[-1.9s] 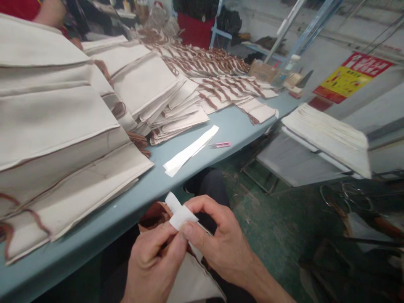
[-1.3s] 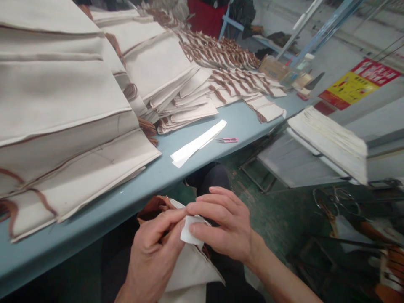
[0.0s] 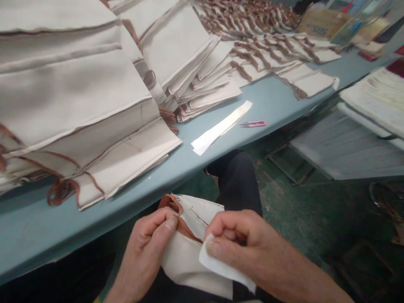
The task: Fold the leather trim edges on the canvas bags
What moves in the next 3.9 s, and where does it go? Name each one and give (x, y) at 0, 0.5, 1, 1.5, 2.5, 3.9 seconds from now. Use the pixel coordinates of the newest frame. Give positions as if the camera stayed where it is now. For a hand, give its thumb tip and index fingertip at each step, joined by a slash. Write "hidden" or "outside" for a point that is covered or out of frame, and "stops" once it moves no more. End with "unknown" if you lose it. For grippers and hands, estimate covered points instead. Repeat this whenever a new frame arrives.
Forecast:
cream canvas bag with brown leather trim: (189, 248) (187, 261) (184, 261) (185, 258) (186, 258) (195, 266)
white fabric strip: (224, 266) (198, 253) (195, 254) (186, 238) (189, 248) (209, 268)
left hand: (181, 214)/(178, 242) (177, 221)/(181, 249) (174, 222)/(181, 247) (180, 228)/(185, 241) (181, 233)/(182, 248) (182, 235)/(182, 254)
right hand: (200, 247)/(208, 262) (192, 234)/(196, 238) (188, 230)/(195, 237) (190, 223)/(193, 235) (185, 230)/(191, 236) (189, 222)/(197, 232)

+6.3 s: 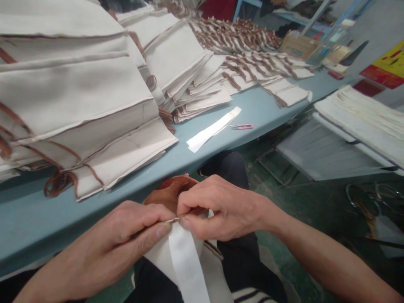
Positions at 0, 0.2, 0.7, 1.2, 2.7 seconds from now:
cream canvas bag with brown leather trim: (189, 244) (187, 247) (195, 247) (205, 244) (196, 237)
white fabric strip: (188, 268) (193, 268) (197, 265) (204, 260) (198, 253)
left hand: (173, 221)/(170, 242) (173, 219)/(175, 244) (175, 214)/(174, 233) (177, 211)/(185, 219) (172, 218)/(184, 207)
right hand: (188, 220)/(197, 226) (184, 223)/(195, 226) (192, 205)/(191, 212) (193, 214)/(208, 214) (190, 219)/(204, 227)

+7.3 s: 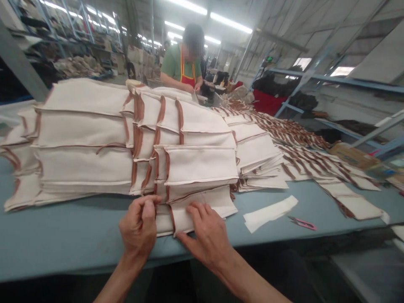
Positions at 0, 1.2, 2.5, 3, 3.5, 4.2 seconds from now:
cream canvas bag with brown leather trim: (202, 209) (202, 187) hidden outside (255, 292) outside
left hand: (151, 199)/(159, 200) (183, 221)/(188, 219) unknown
right hand: (179, 231)/(186, 214) (205, 187)/(195, 188) unknown

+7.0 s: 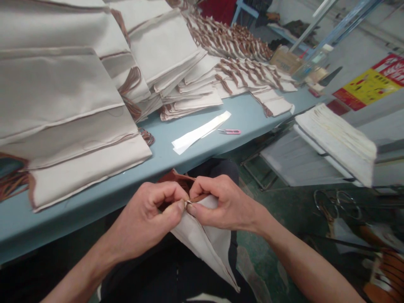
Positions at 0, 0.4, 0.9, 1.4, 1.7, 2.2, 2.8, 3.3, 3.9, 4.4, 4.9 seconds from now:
cream canvas bag with brown leather trim: (203, 231) (203, 236) (201, 231) (201, 236) (198, 233) (199, 234) (196, 228) (187, 213) (177, 219) (169, 215) (168, 247)
left hand: (183, 202)/(182, 221) (184, 209)/(184, 226) (182, 205)/(187, 213) (181, 209)/(178, 226) (177, 210)/(177, 228) (192, 219)/(178, 230) (186, 213)/(172, 235) (176, 209)/(176, 228) (173, 215)/(178, 230) (167, 210)/(171, 222) (143, 225)/(145, 233)
right hand: (188, 207)/(197, 209) (187, 211)/(199, 214) (192, 207)/(197, 210) (191, 214)/(197, 220) (188, 213)/(197, 215) (186, 225)/(197, 219) (184, 210)/(190, 216) (188, 217)/(192, 212) (197, 233)/(182, 222) (184, 225)/(177, 216) (177, 228)/(177, 222)

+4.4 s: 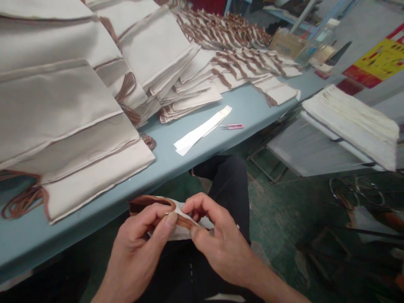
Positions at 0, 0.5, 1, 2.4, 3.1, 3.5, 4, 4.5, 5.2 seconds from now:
cream canvas bag with brown leather trim: (177, 219) (179, 251) (170, 276) (188, 271) (192, 266) (187, 255) (214, 238) (199, 211) (189, 175)
left hand: (175, 214)/(180, 226) (151, 232)/(154, 238) (146, 251)/(136, 277) (173, 243)/(160, 276) (176, 223)/(171, 255) (173, 210)/(163, 244) (184, 202)/(163, 234) (172, 197)/(172, 218) (173, 156)/(177, 164)
right hand: (193, 228)/(184, 219) (185, 233)/(185, 228) (143, 249)/(151, 248) (182, 222)/(187, 234) (175, 211)/(178, 215) (170, 215)/(190, 213) (183, 212)/(210, 203) (183, 165)/(189, 164) (192, 145)/(192, 152)

